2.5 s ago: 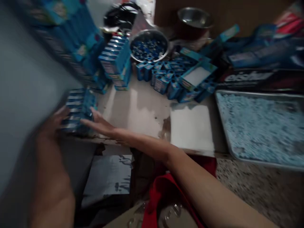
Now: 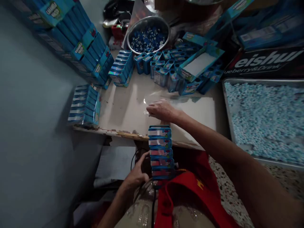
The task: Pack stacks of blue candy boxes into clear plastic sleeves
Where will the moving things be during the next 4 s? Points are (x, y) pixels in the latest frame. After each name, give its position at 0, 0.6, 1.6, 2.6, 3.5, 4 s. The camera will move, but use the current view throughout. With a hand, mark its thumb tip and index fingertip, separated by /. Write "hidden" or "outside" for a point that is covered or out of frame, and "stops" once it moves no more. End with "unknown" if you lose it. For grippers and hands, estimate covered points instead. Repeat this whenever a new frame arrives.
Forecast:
clear plastic sleeve: (159, 101) (150, 111) (155, 112) (159, 107) (161, 98) (162, 96)
left hand: (154, 178)/(153, 155) (145, 119)/(145, 119) (147, 116)/(148, 117) (149, 120)/(150, 121) (145, 133)/(146, 132) (145, 131)/(144, 130)
right hand: (149, 113)/(151, 114) (153, 120)/(153, 118) (159, 121)/(164, 122) (172, 121)/(170, 123) (172, 139)/(169, 138) (174, 139)/(170, 138)

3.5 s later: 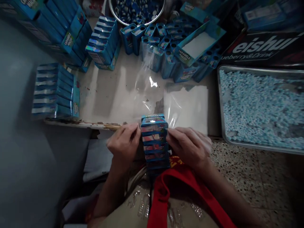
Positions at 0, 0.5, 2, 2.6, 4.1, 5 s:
stack of blue candy boxes: (155, 142) (155, 141) (170, 147) (168, 143) (158, 146) (145, 114)
clear plastic sleeve: (157, 85) (156, 83) (186, 99) (180, 104) (162, 139) (143, 111)
right hand: (169, 132)/(165, 131) (169, 131)/(165, 130) (195, 154)/(192, 156) (191, 158)/(189, 163) (178, 184)/(173, 144) (150, 144)/(151, 130)

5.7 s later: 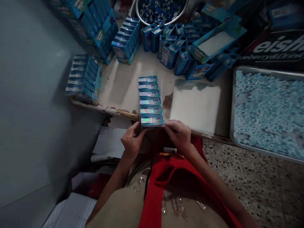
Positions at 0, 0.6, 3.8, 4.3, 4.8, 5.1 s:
stack of blue candy boxes: (150, 102) (154, 105) (70, 52) stops
stack of blue candy boxes: (126, 39) (126, 39) hidden (155, 111) (156, 129) (157, 127)
clear plastic sleeve: (150, 100) (154, 103) (69, 55) stops
clear plastic sleeve: hidden hidden hidden (193, 113) (215, 30) (153, 83)
left hand: (146, 129)/(140, 122) (154, 132)/(147, 125) unknown
right hand: (165, 126)/(164, 125) (163, 129)/(163, 121) (199, 130)/(194, 131) (209, 116)/(209, 122) (175, 76)/(173, 80) (156, 93)/(157, 97)

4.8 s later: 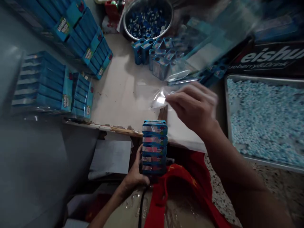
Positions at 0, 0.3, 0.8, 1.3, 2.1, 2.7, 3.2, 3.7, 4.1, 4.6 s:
clear plastic sleeve: (204, 57) (148, 97) (147, 99) (155, 99) (153, 85) (153, 83) (151, 86) (154, 87) (141, 86) (157, 90)
left hand: (149, 185)/(147, 143) (133, 128)/(131, 125) (142, 114)/(142, 116) (146, 115)/(144, 119) (139, 128)/(142, 129) (140, 131)/(141, 131) (139, 131)/(136, 130) (138, 129)/(139, 133) (138, 133)/(140, 136) (138, 133)/(138, 136)
right hand: (168, 98)/(166, 101) (151, 107)/(152, 110) (154, 111)/(153, 112) (169, 121)/(169, 124) (170, 134)/(167, 139) (170, 141)/(168, 143) (170, 132)/(168, 133) (170, 132)/(172, 140) (168, 127)/(170, 130) (171, 133)/(167, 132)

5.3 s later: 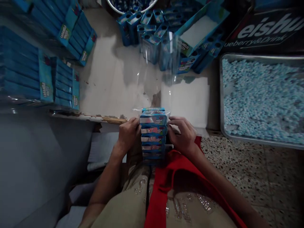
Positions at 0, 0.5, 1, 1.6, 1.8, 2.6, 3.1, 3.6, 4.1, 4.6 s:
stack of blue candy boxes: (153, 136) (153, 136) (151, 135) (149, 133) (151, 134) (151, 137) (151, 135) (149, 134) (149, 137) (139, 115)
clear plastic sleeve: (156, 77) (154, 77) (138, 82) (142, 87) (149, 88) (154, 92) (152, 84) (149, 87) (145, 112) (137, 100)
left hand: (140, 125)/(140, 128) (138, 124)/(140, 124) (136, 131)/(138, 129) (133, 128)/(127, 107) (145, 130)/(129, 97) (150, 131)/(144, 103) (152, 133)/(139, 100) (146, 133)/(138, 106) (153, 151)/(151, 139) (134, 113)/(136, 120)
right hand: (169, 123)/(168, 125) (169, 124)/(167, 127) (167, 130)/(167, 132) (168, 131)/(168, 133) (181, 119)/(181, 116) (190, 80)/(157, 64) outside/(179, 31) (164, 129)/(163, 104) (162, 159)/(162, 127) (142, 132)/(142, 117)

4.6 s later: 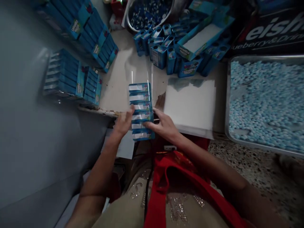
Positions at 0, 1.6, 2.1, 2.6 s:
stack of blue candy boxes: (142, 111) (148, 103) (145, 105) (145, 104)
clear plastic sleeve: (141, 98) (147, 103) (145, 105) (145, 104)
left hand: (135, 107)/(139, 115) (148, 125)/(133, 111) (130, 133)/(121, 109) (150, 129)/(135, 111)
right hand: (142, 124)/(144, 113) (151, 125)/(161, 107) (158, 123)/(163, 109) (161, 106)/(156, 99)

